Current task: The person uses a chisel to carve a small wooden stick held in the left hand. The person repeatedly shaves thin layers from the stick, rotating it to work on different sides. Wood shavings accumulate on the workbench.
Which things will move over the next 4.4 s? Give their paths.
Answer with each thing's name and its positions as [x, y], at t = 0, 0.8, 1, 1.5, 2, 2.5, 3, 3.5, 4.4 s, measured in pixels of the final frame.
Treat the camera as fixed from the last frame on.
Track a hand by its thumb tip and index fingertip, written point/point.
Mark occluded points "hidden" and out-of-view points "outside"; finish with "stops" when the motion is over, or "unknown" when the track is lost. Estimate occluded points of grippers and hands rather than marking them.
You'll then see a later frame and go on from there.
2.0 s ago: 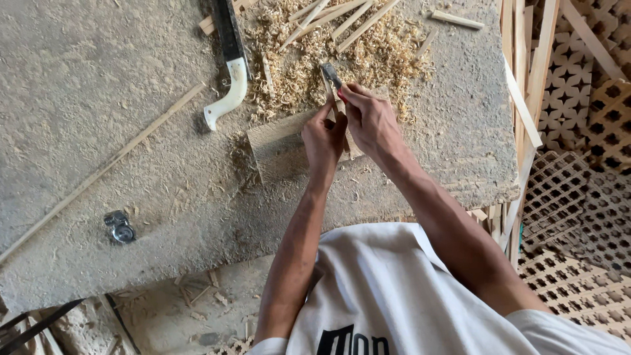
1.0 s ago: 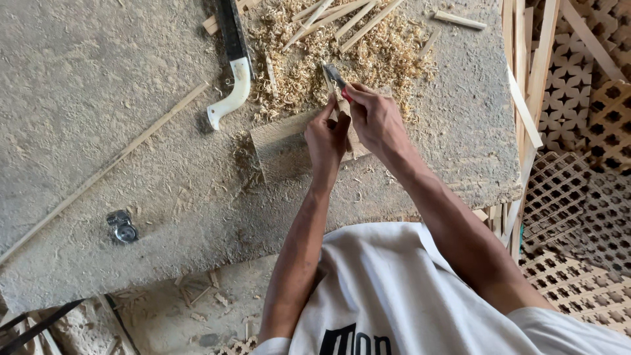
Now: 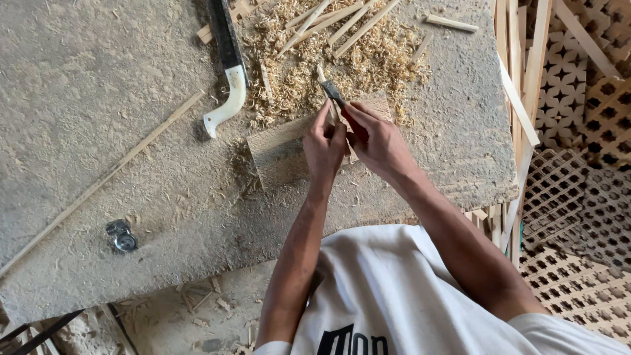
red-handled chisel: [343, 106] [342, 97] [341, 105] [338, 89] [350, 86] [388, 86] [428, 102] [464, 89] [542, 55]
small carved wooden stick: [331, 106] [331, 103] [330, 102] [329, 99] [332, 100] [335, 99] [338, 102] [352, 119] [370, 112]
left hand: [340, 126]/[329, 105] [347, 128]/[341, 112] [344, 126]/[338, 111] [344, 125]/[336, 108] [350, 121]/[340, 103] [348, 120]/[341, 102] [346, 122]/[340, 105] [351, 136]/[343, 114] [363, 157]/[362, 150]
right hand: [351, 136]/[343, 106] [353, 112]/[342, 93] [351, 118]/[340, 100] [351, 109]/[341, 95] [353, 104]/[340, 90] [362, 107]/[347, 97] [372, 114]/[360, 98] [438, 111]/[433, 97] [384, 74]/[374, 61]

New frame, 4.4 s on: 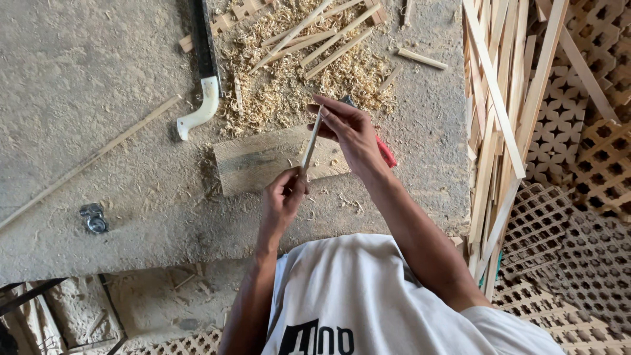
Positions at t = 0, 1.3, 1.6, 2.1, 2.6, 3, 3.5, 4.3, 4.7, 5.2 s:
red-handled chisel: [380, 144] [380, 144] [370, 141] [370, 135] [363, 129] [327, 125] [320, 130] [313, 135] [310, 142] [304, 137]
small carved wooden stick: [313, 141] [290, 141] [271, 131] [288, 125] [288, 125] [292, 120] [290, 123] [290, 122] stops
left hand: [305, 180]/[309, 173] [278, 177]/[275, 163] [271, 170]/[265, 151] [286, 163]/[281, 137] [298, 154]/[286, 133] [312, 158]/[293, 131] [306, 155]/[300, 138] [301, 143]/[297, 142] [306, 143]/[301, 140] [305, 142]/[302, 143]
right hand: [321, 110]/[316, 96] [344, 118]/[342, 109] [377, 143]/[377, 134] [376, 162]/[375, 134] [369, 143]/[368, 121] [329, 145]/[324, 120] [324, 151]/[316, 123] [314, 142]/[309, 120] [316, 147]/[307, 125] [316, 145]/[304, 126]

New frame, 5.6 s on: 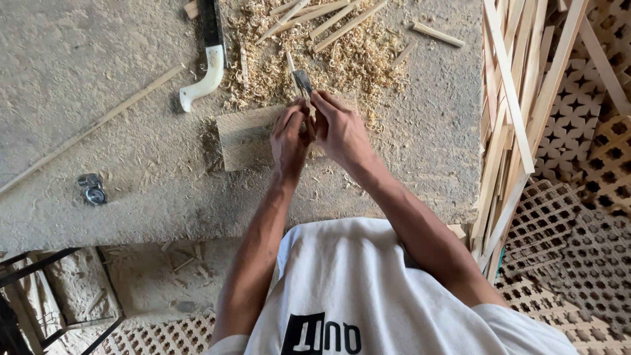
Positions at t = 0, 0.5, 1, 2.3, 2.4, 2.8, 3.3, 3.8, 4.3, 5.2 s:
red-handled chisel: [312, 97] [313, 101] [310, 94] [313, 96] [313, 100] [309, 94] [303, 82] [306, 89] [309, 84] [304, 77]
left hand: [309, 114]/[309, 119] [308, 117]/[308, 122] [307, 114]/[308, 118] [322, 122]/[309, 118] [320, 120]/[307, 118] [308, 113]/[306, 116] [307, 112]/[308, 117] [306, 110]/[308, 115] [309, 106]/[311, 107] [311, 110]/[310, 108]
right hand: [324, 121]/[312, 96] [326, 126]/[312, 101] [322, 122]/[310, 97] [326, 120]/[316, 98] [326, 124]/[315, 101] [320, 119]/[309, 95] [316, 111]/[301, 85] [319, 115]/[303, 91] [320, 105]/[304, 87] [318, 110]/[304, 80]

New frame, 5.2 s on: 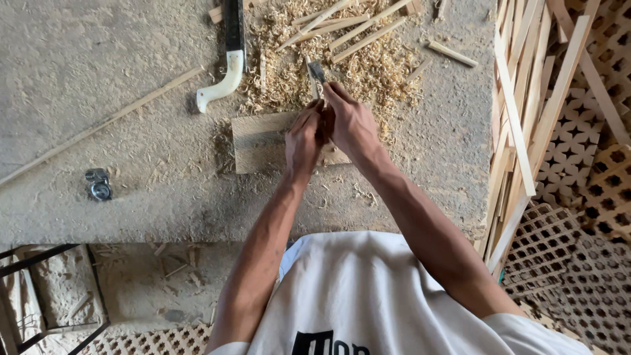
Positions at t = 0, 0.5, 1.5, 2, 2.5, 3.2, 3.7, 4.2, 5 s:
red-handled chisel: [324, 87] [325, 91] [326, 90] [326, 78] [320, 92] [324, 119] [361, 157] [385, 171] [380, 174]
small carved wooden stick: [317, 92] [317, 94] [320, 92] [318, 91] [313, 91] [315, 93] [313, 100] [298, 88] [319, 99]
left hand: [328, 119]/[327, 118] [326, 115]/[328, 119] [326, 118]/[323, 123] [324, 118]/[325, 117] [321, 116]/[323, 119] [325, 116]/[321, 121] [321, 116]/[313, 112] [284, 92]/[258, 82] [306, 92]/[314, 70]
right hand: [336, 120]/[324, 90] [337, 122]/[323, 97] [338, 127]/[326, 94] [333, 110]/[322, 82] [330, 125]/[319, 95] [330, 143]/[321, 118] [363, 176]/[371, 156] [389, 188]/[394, 169] [381, 196]/[391, 171]

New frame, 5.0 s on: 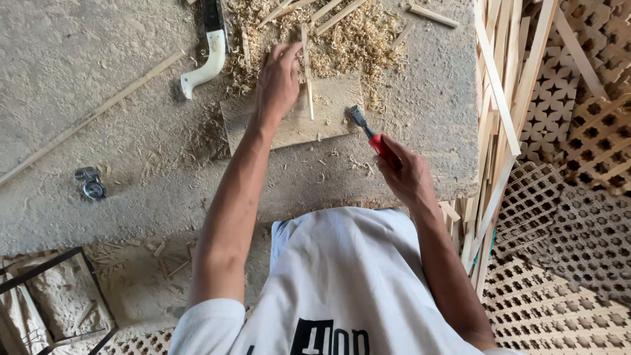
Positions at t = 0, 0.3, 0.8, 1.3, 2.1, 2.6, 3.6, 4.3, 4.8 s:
red-handled chisel: [375, 140] [371, 137] [338, 101] [326, 90] [327, 87] [329, 93] [327, 85] [330, 91] [333, 96]
left hand: [292, 65]/[299, 41] [310, 119]/[307, 71] [326, 111]/[316, 92] [322, 110]/[313, 100] [323, 107]/[316, 97] [320, 106]/[315, 95] [322, 109]/[314, 102] [321, 111]/[315, 100] [323, 109]/[317, 97]
right hand: [377, 161]/[385, 136] [375, 163]/[380, 129] [347, 128]/[345, 97] [330, 110]/[330, 91] [330, 108]/[328, 89] [331, 114]/[330, 93] [330, 101]/[327, 81] [334, 112]/[332, 94] [337, 114]/[334, 92]

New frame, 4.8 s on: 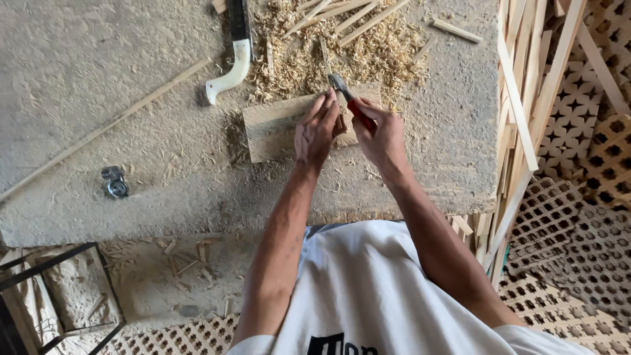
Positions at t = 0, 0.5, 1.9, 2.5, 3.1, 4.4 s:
red-handled chisel: [352, 104] [348, 100] [339, 81] [338, 87] [337, 82] [329, 74]
left hand: [340, 116]/[334, 104] [340, 116]/[334, 105] [343, 119]/[335, 110] [341, 118]/[334, 117] [342, 122]/[330, 114] [332, 113]/[327, 106]
right hand: [355, 122]/[353, 100] [351, 121]/[350, 99] [344, 117]/[336, 84] [346, 115]/[340, 88] [344, 106]/[339, 81] [335, 94]/[331, 72]

